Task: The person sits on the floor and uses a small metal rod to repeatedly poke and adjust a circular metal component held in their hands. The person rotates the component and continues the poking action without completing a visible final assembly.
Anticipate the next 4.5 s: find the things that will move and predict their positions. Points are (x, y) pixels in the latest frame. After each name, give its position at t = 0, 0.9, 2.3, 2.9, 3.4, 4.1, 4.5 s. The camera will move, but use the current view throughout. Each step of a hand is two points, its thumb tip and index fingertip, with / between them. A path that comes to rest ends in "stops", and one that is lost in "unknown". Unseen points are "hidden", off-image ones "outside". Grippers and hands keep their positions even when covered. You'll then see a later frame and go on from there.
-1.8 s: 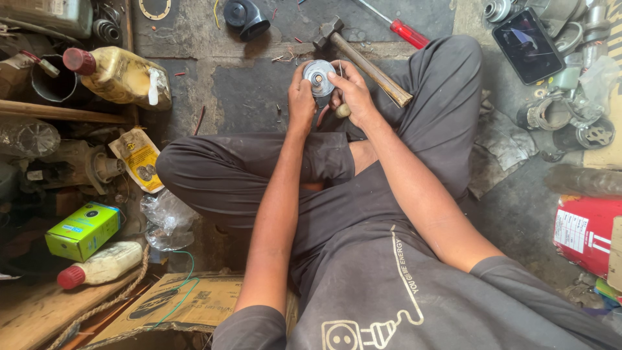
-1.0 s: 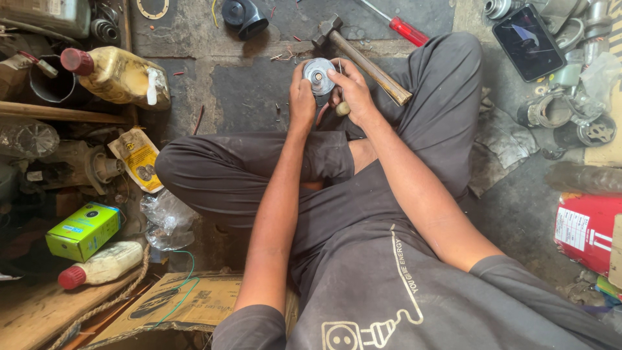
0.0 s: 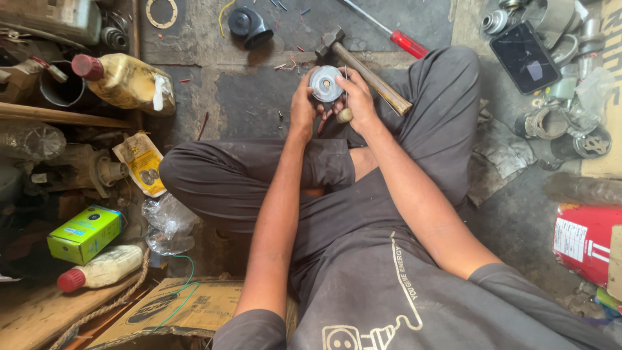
thin metal awl with wooden handle: (345, 109) (346, 106) (340, 117) (342, 122) stops
right hand: (339, 78)/(335, 74) (336, 77)/(334, 70) (322, 96)/(318, 69) (324, 100)/(322, 74) stops

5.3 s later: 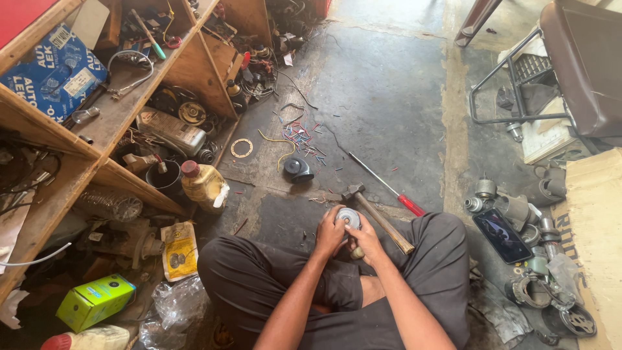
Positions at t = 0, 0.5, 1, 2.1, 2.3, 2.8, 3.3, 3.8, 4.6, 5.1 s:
round silver metal disc component: (347, 220) (347, 218) (347, 218) (352, 218) (352, 217) (354, 216) (351, 219) (349, 222) (358, 236) (358, 236)
thin metal awl with wooden handle: (357, 250) (356, 248) (356, 248) (358, 249) (359, 247) (359, 247) (358, 248) (358, 249) (377, 249) (376, 250)
left hand: (339, 219)/(342, 206) (338, 216)/(342, 207) (336, 215)/(343, 207) (341, 222)/(349, 208) (340, 217)/(349, 206) (327, 211)/(339, 214) (341, 213)/(344, 208) (343, 212)/(341, 211) (353, 226)/(349, 226) (352, 226)/(347, 227)
right hand: (347, 226)/(348, 212) (347, 224)/(348, 211) (346, 225)/(348, 210) (351, 224)/(353, 212) (351, 222)/(354, 211) (353, 222)/(355, 209) (348, 224)/(352, 210) (344, 229)/(346, 214) (358, 240)/(355, 225) (358, 240)/(354, 225)

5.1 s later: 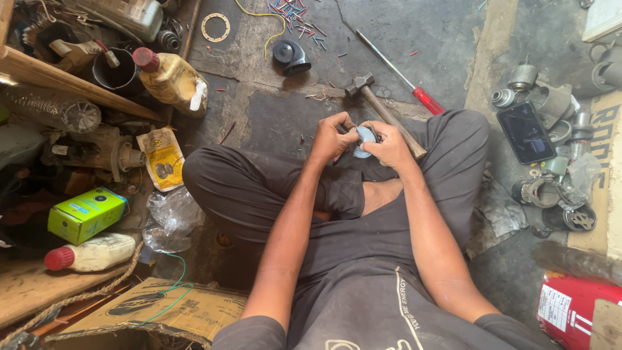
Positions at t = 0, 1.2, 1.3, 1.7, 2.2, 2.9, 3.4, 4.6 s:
left hand: (357, 131)/(351, 132) (354, 133)/(351, 131) (353, 132)/(351, 130) (349, 113)/(352, 119) (353, 124)/(357, 120) (353, 125)/(353, 122) (352, 125)/(354, 123) (352, 125)/(348, 122)

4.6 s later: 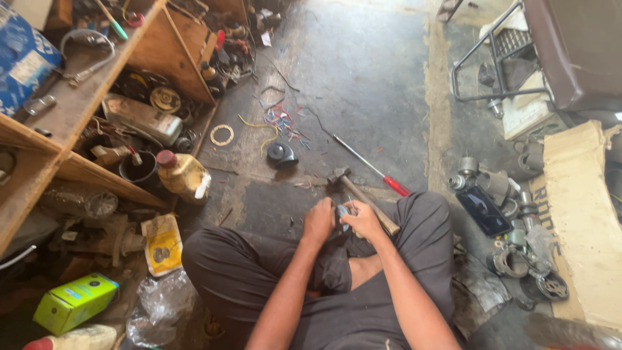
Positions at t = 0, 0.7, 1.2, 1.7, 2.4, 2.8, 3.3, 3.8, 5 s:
round silver metal disc component: (342, 217) (339, 217) (339, 217) (342, 223) (342, 221) (343, 222) (349, 229) (346, 222) (348, 235)
thin metal awl with wooden handle: (358, 228) (355, 229) (355, 229) (360, 232) (359, 232) (359, 233) (362, 241) (359, 234) (380, 290)
left hand: (334, 209)/(331, 206) (332, 211)/(326, 206) (331, 206)/(328, 201) (335, 211)/(330, 213) (334, 208)/(330, 211) (335, 208)/(331, 211) (337, 214)/(334, 217) (339, 209)/(336, 212) (338, 220)/(336, 221)
right hand: (344, 220)/(342, 210) (339, 220)/(337, 210) (341, 219)/(339, 209) (346, 222)/(340, 212) (346, 220)/(339, 210) (346, 220)/(340, 210) (352, 228)/(346, 217) (349, 220)/(344, 210) (480, 229)/(502, 222)

